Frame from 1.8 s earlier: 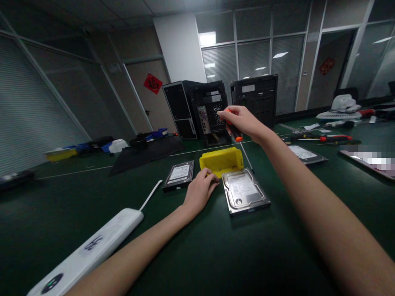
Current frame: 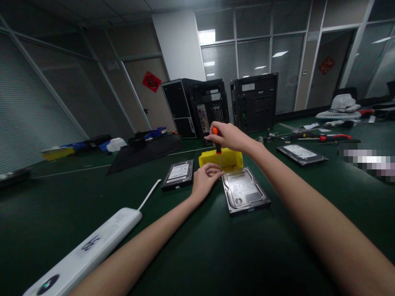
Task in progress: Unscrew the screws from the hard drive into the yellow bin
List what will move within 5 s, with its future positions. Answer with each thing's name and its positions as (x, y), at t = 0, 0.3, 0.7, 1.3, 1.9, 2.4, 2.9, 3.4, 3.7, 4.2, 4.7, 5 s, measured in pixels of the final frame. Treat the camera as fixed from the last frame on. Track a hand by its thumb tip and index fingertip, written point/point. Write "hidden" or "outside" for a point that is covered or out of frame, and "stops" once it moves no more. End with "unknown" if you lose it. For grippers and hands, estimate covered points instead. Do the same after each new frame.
left hand: (224, 173)/(220, 169) (224, 172)/(220, 167) (224, 171)/(218, 165) (224, 171)/(219, 164) (225, 172)/(220, 163) (223, 172)/(216, 162) (223, 171)/(218, 164) (221, 173)/(219, 165) stops

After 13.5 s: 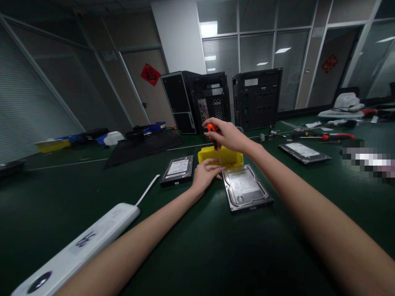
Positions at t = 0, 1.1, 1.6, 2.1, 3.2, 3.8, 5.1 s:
left hand: (225, 169)/(220, 163) (225, 167)/(222, 166) (225, 169)/(223, 166) (223, 163)/(223, 165) (223, 169)/(225, 169) stops

